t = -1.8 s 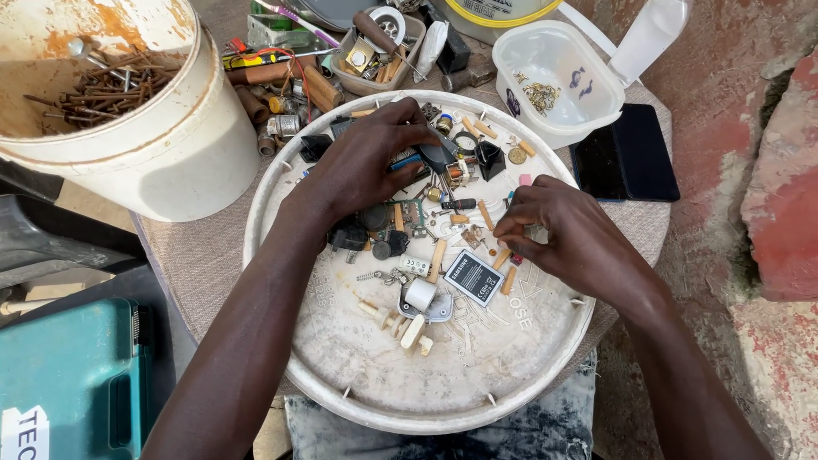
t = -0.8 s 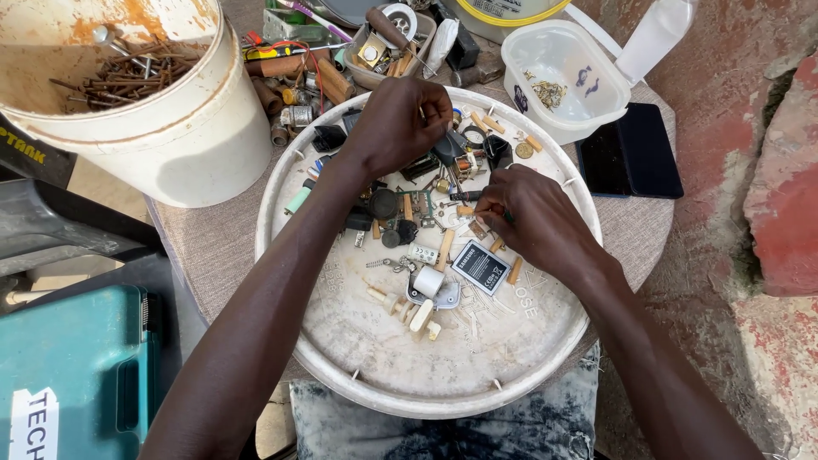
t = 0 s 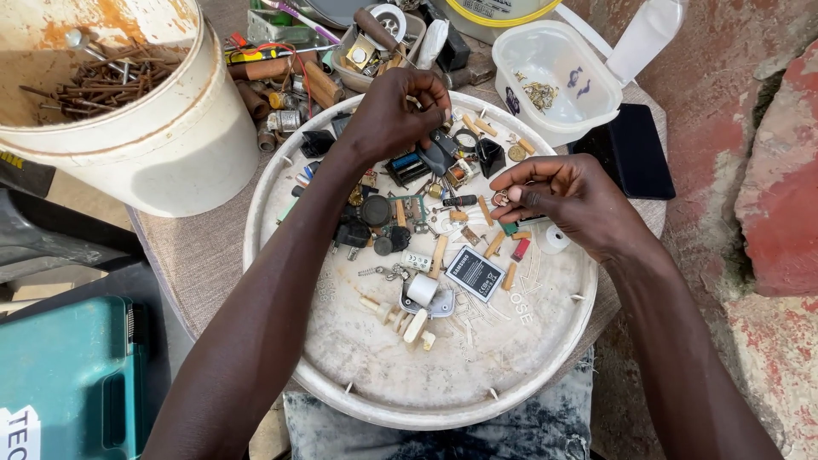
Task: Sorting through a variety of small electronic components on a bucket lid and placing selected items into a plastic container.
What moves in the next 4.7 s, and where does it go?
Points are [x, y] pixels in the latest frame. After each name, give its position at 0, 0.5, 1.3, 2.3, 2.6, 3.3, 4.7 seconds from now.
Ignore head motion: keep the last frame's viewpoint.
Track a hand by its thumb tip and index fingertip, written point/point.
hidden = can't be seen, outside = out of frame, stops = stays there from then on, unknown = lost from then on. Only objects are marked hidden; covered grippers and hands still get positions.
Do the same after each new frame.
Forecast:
right hand: [505, 194]/[489, 187] [504, 171]/[502, 180] [496, 213]/[511, 226] [468, 212]/[472, 227] [482, 230]/[489, 248] [459, 204]/[442, 193] [436, 172]/[435, 188]

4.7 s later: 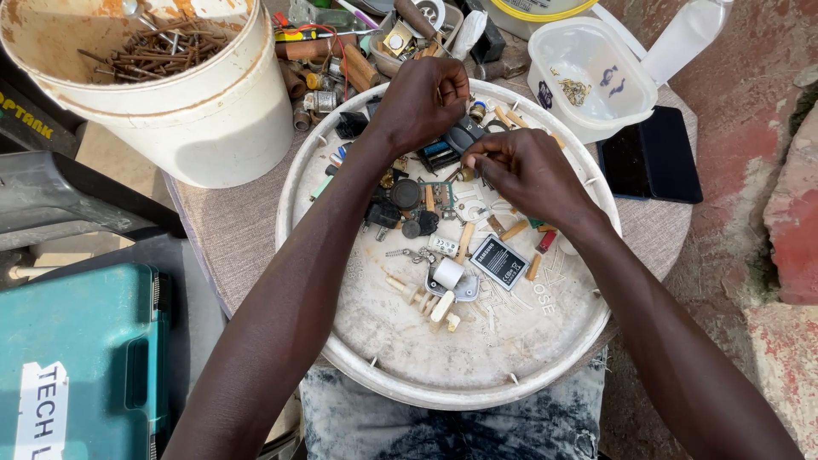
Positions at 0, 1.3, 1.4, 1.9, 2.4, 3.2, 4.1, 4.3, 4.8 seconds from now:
brass fitting with blue ring: [468, 172] [475, 225] stops
long steel nail: hidden [467, 180] [490, 186] [490, 186] [490, 186] [490, 186] hidden hidden hidden
rusty nail: hidden hidden [458, 201] [458, 201] [458, 201] [458, 201] [456, 199] [467, 194] [496, 180]
left hand: [461, 101]/[465, 107] [464, 96]/[465, 103] [463, 96]/[465, 103] [465, 99]/[464, 108] [469, 100]/[469, 108] [519, 79]/[530, 77] [447, 142]/[468, 125] [439, 135]/[455, 118] [445, 167]/[463, 152]
right hand: [465, 159]/[463, 175] [484, 182]/[482, 190] [503, 176]/[485, 170] [488, 190]/[498, 178] [527, 156]/[526, 161] [600, 68]/[591, 98] [475, 209]/[462, 198] [471, 203]/[458, 198] [496, 190]/[486, 188]

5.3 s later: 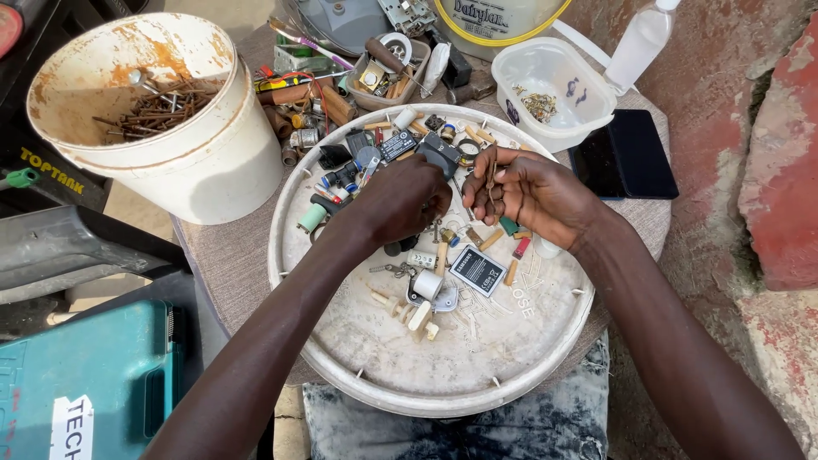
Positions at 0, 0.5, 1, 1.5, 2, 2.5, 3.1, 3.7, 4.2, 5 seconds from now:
brass fitting with blue ring: [450, 236] [450, 236] [450, 236] [451, 236] [456, 209] [462, 175] [460, 169] [465, 172] [465, 141] [461, 125]
long steel nail: hidden [459, 197] [508, 156] hidden hidden hidden hidden hidden hidden hidden
left hand: [441, 213]/[446, 210] [440, 207]/[441, 207] [430, 153]/[444, 164] [450, 234]/[462, 227] [465, 200]/[467, 194] [464, 187]/[469, 169] [461, 178]/[469, 159] [458, 176]/[480, 168] [451, 149]/[474, 134] [461, 136]/[475, 115]
right hand: [493, 178]/[475, 174] [465, 210]/[468, 196] [514, 151]/[498, 162] [481, 159]/[478, 200] [466, 174]/[463, 199] [471, 163]/[462, 196] [472, 177]/[465, 177] [480, 176]/[458, 161] [473, 156]/[472, 138] [476, 130]/[464, 139]

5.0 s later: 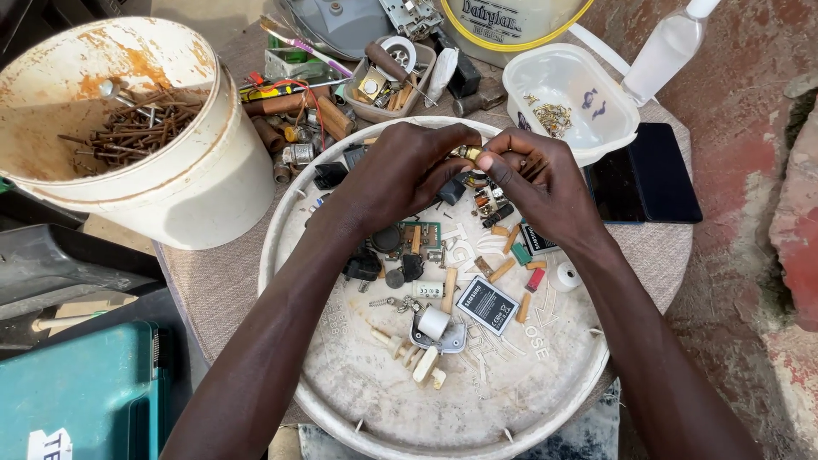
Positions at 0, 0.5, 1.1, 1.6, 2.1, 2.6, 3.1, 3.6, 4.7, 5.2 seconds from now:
rusty nail: hidden [524, 198] [530, 182] [538, 179] [530, 183] [523, 188] hidden hidden hidden hidden
left hand: [470, 163]/[487, 140] [466, 159]/[481, 140] [457, 161]/[474, 145] [462, 159]/[477, 144] [462, 166]/[478, 152] [465, 164]/[477, 147] [473, 175]/[473, 146] [463, 168]/[477, 137] [449, 161]/[463, 172] [363, 80]/[422, 75]
right hand: [486, 155]/[473, 164] [486, 164]/[480, 150] [479, 167]/[476, 155] [487, 156]/[480, 147] [476, 172]/[470, 167] [478, 175]/[474, 148] [487, 165]/[469, 146] [479, 169]/[463, 151] [339, 55]/[337, 68] [433, 131]/[418, 155]

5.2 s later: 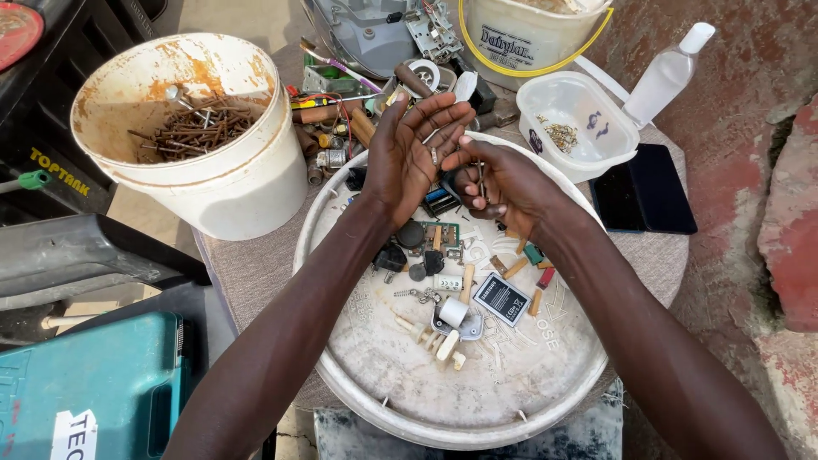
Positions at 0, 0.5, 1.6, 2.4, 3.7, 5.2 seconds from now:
long steel nail: [481, 181] [461, 189] hidden hidden hidden hidden
left hand: [403, 96]/[453, 95] [439, 115]/[493, 85] [443, 137]/[448, 111] [441, 192]/[456, 187] [426, 234]/[430, 227] [392, 222]/[399, 219]
right hand: [461, 142]/[446, 163] [461, 154]/[437, 169] [560, 125]/[573, 106] [483, 243]/[490, 250] [462, 255]/[443, 241] [478, 182]/[454, 186]

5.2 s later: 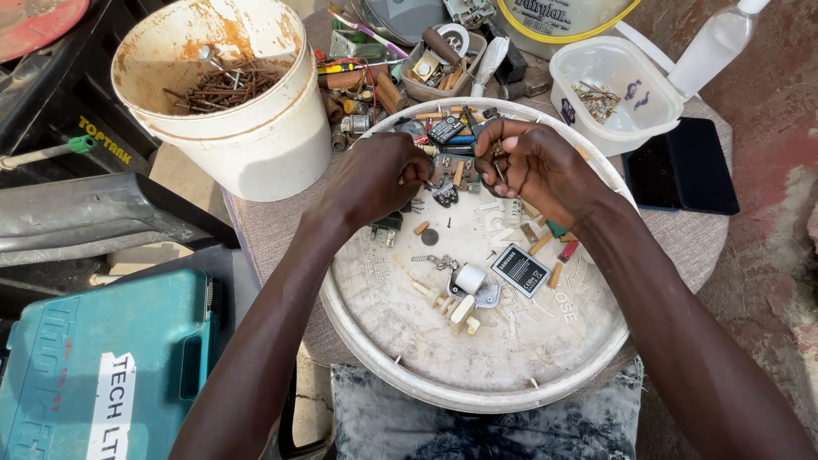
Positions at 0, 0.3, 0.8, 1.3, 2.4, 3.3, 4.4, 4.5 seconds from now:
small metal key chain: [435, 261] [435, 261] [435, 261] [435, 261] [435, 261] [435, 261] [532, 225] hidden
white plastic cylinder: [469, 279] [469, 279] [469, 279] [469, 279] [469, 279] [477, 278] [481, 262] [481, 262]
left hand: [413, 187]/[420, 184] [426, 177]/[434, 179] [441, 233]/[450, 206] [449, 252]/[450, 249] [434, 230]/[440, 231] [516, 115]/[501, 149] [516, 124]/[507, 147] [516, 124]/[507, 147]
right hand: [503, 144]/[477, 149] [460, 220]/[448, 212] [492, 184]/[482, 192] [517, 203]/[504, 221] [463, 210]/[454, 206] [481, 266]/[477, 263] [537, 181]/[526, 213] [497, 226]/[511, 251]

